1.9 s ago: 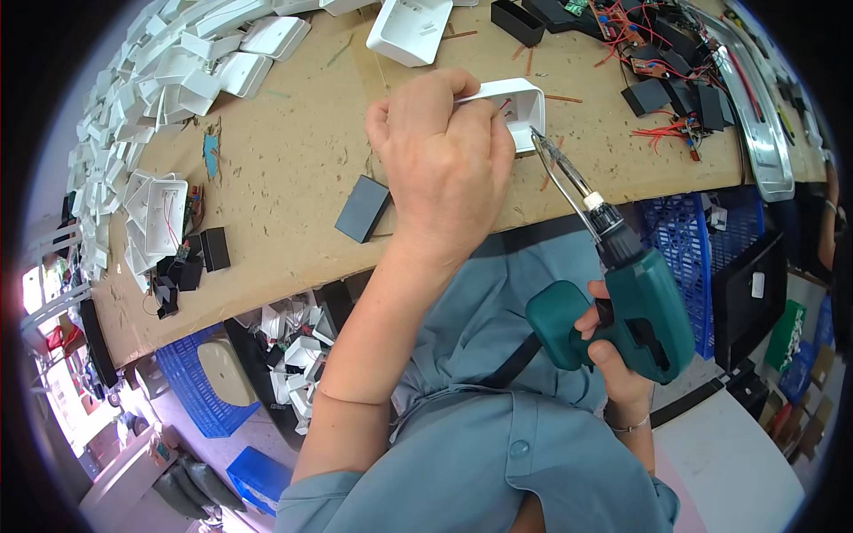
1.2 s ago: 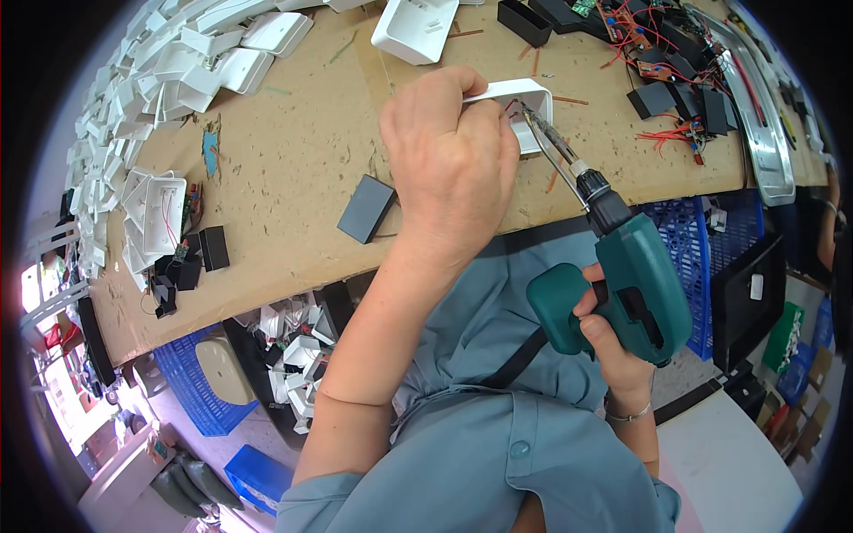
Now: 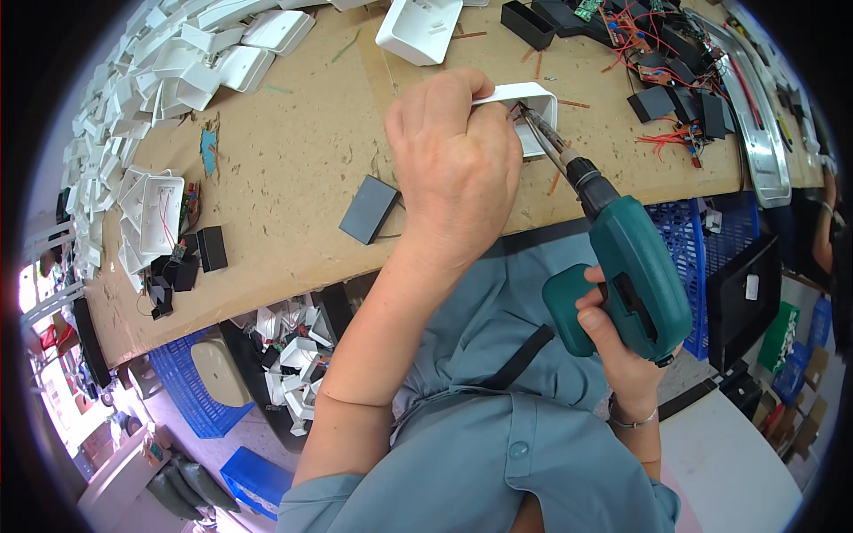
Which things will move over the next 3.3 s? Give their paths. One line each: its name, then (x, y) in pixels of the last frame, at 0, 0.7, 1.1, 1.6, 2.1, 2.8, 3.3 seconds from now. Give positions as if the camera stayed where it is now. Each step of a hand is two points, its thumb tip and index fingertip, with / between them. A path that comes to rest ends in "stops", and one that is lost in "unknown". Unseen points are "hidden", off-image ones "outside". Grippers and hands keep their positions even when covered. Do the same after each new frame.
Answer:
green soldering gun: (636, 264) (636, 272) (637, 269) (637, 270) (656, 303) (696, 311) (696, 287)
white plastic housing: (521, 117) hidden hidden (522, 116) (521, 116) (492, 106) (60, 287)
right hand: (577, 313)/(608, 266) (579, 316)/(606, 280) (579, 313)/(605, 276) (578, 316)/(606, 279) (592, 347)/(617, 281) (653, 338)/(675, 277) (661, 316)/(682, 253)

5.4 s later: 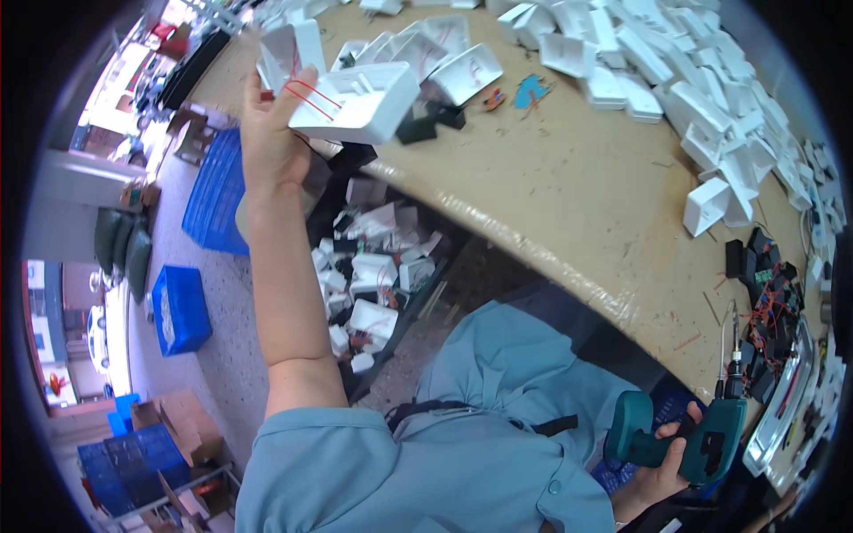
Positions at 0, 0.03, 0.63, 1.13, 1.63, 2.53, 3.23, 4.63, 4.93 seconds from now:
green soldering gun: (710, 437) (712, 436) (711, 426) (711, 425) (712, 421) (705, 424) (715, 433) (710, 417) (713, 416)
white plastic housing: (289, 56) (277, 68) (315, 240) (335, 259) hidden hidden hidden hidden hidden
white plastic housing with red wires: (355, 103) (338, 114) (351, 253) (369, 268) hidden hidden hidden hidden hidden
bunch of wired white housings and black boxes: (450, 67) (450, 67) (450, 67) (450, 67) (450, 65) (462, 76) (344, 62) (401, 224) (401, 224)
small bunch of wired white housings and black boxes: (371, 53) (371, 53) (371, 53) (371, 53) (371, 53) (371, 53) (371, 53) (371, 53) (395, 58)
left hand: (312, 79)/(286, 62) (296, 89)/(273, 70) (325, 256)/(297, 242) (343, 115)/(330, 97) (456, 68)/(428, 22) (464, 83)/(461, 31) (318, 18)/(330, 12) (394, 49)/(342, 33) (386, 60)/(364, 51)
right hand: (680, 440)/(710, 413) (681, 438)/(711, 410) (678, 430)/(713, 398) (678, 429)/(711, 399) (679, 424)/(710, 395) (672, 428)/(707, 400) (683, 435)/(710, 405) (673, 423)/(708, 393) (675, 420)/(709, 392)

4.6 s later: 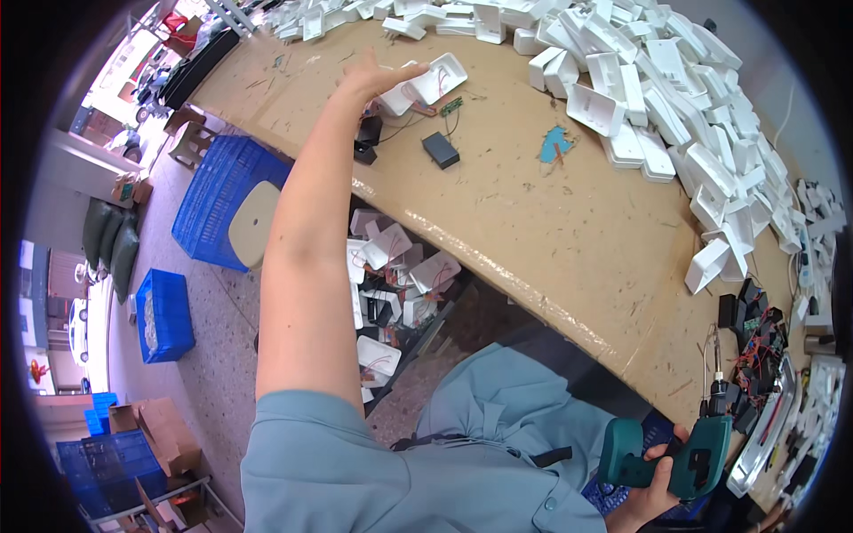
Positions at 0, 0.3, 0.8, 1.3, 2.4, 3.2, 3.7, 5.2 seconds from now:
green soldering gun: (700, 453) (702, 451) (704, 449) (704, 441) (700, 516) (716, 490) (710, 499) (713, 459)
small bunch of wired white housings and black boxes: (416, 85) (429, 88) (305, 123) (258, 292) hidden hidden hidden hidden
left hand: (425, 77)/(370, 51) (413, 87)/(389, 73) (270, 84)/(280, 75) (256, 293)/(262, 284) (600, 109)/(594, 80) (670, 309)/(689, 297) (734, 320)/(743, 294) (640, 263)/(645, 236)
right hand: (667, 459)/(698, 432) (669, 456)/(699, 431) (675, 452)/(700, 425) (673, 447)/(696, 418) (675, 529)/(696, 491) (690, 505)/(710, 467) (685, 512)/(705, 476) (692, 480)/(709, 428)

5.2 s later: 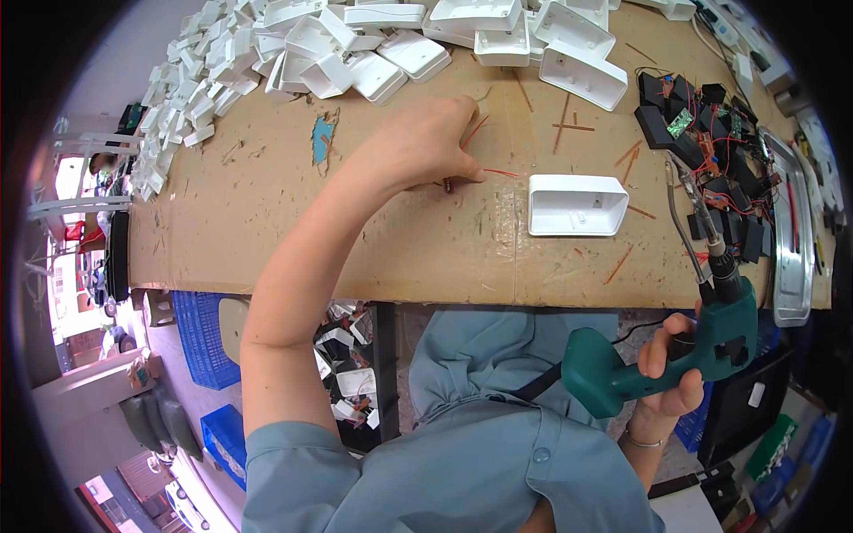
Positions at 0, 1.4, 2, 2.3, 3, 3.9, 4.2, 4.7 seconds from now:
green soldering gun: (720, 333) (690, 239) (741, 345) (701, 380) (729, 360) (696, 346) (688, 355) (706, 414)
black box with wired circuit board: (446, 180) (405, 219) (437, 248) (441, 247) (453, 253) (463, 261) (460, 260) (455, 259)
left hand: (471, 166)/(463, 133) (510, 248)/(521, 239) (567, 254)/(573, 246) (568, 231)/(573, 225) (580, 302)/(589, 297) (578, 338)/(590, 333) (573, 341)/(589, 337) (571, 256)/(573, 247)
right hand: (696, 378)/(697, 290) (686, 275)/(656, 208) (706, 390)/(718, 302) (656, 411)/(685, 347) (655, 386)/(706, 319) (614, 362)/(667, 312) (610, 364)/(653, 321) (648, 421)/(686, 370)

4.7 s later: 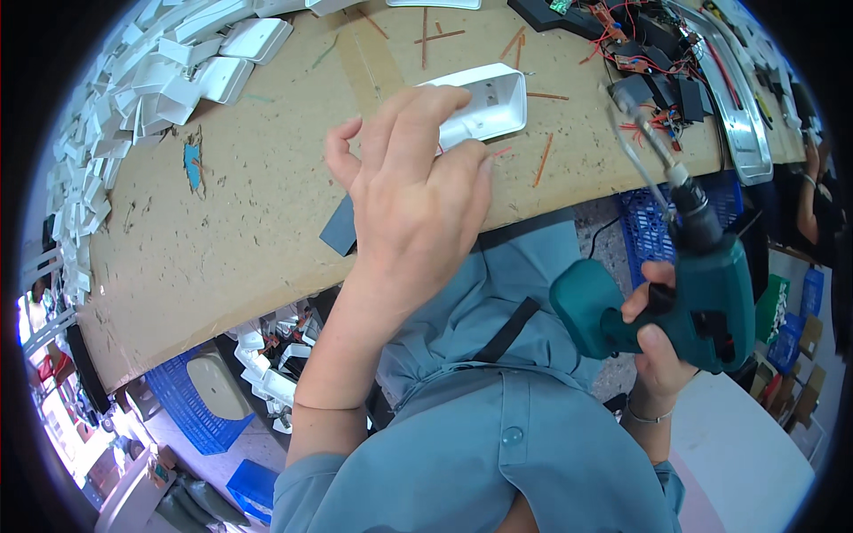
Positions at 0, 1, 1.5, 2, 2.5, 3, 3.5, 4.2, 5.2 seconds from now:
green soldering gun: (710, 300) (646, 243) (636, 234) (631, 230) (626, 233) (631, 236) (629, 233) (632, 237) (693, 272)
left hand: (475, 168)/(473, 156) (463, 117)/(462, 107) (465, 118)/(462, 106) unknown
right hand: (645, 329)/(668, 257) (602, 291)/(615, 223) (586, 282)/(602, 234) (585, 282)/(601, 244) (577, 285)/(594, 245) (585, 291)/(603, 227) (583, 288)/(604, 222) (584, 294)/(604, 226) (646, 313)/(660, 237)

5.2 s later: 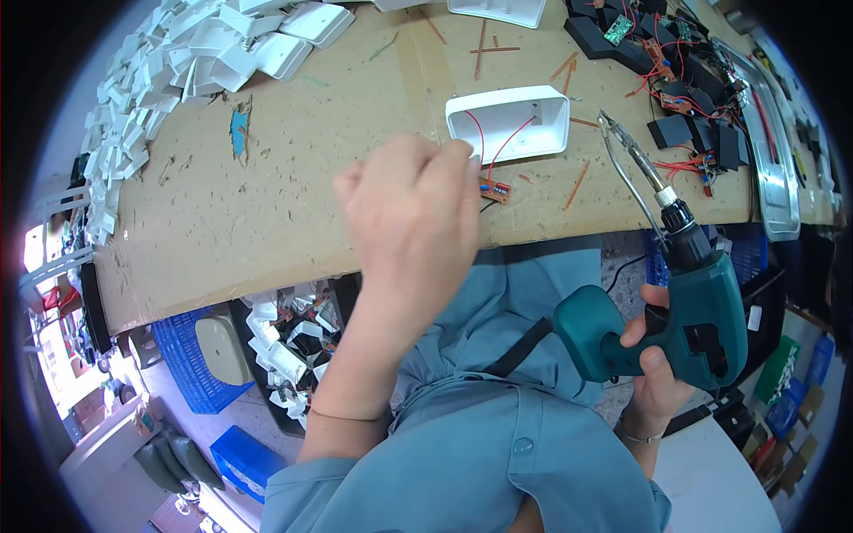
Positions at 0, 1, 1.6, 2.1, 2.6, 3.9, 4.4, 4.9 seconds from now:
green soldering gun: (702, 317) (699, 306) (700, 299) (701, 296) (701, 297) (655, 298) (652, 284) (646, 269)
white plastic housing: (508, 124) (508, 124) (508, 124) (508, 124) (508, 124) (530, 120) stops
left hand: (467, 173)/(465, 159) (496, 179)/(490, 174) (524, 183)/(525, 164) (530, 173)/(538, 148) (537, 174)/(542, 157) (515, 128)/(509, 127) stops
right hand: (650, 349)/(677, 279) (653, 340)/(673, 273) (654, 335)/(675, 266) (655, 332)/(677, 264) (656, 333)/(677, 265) (602, 336)/(620, 278) (598, 321)/(616, 266) (592, 300)/(609, 263)

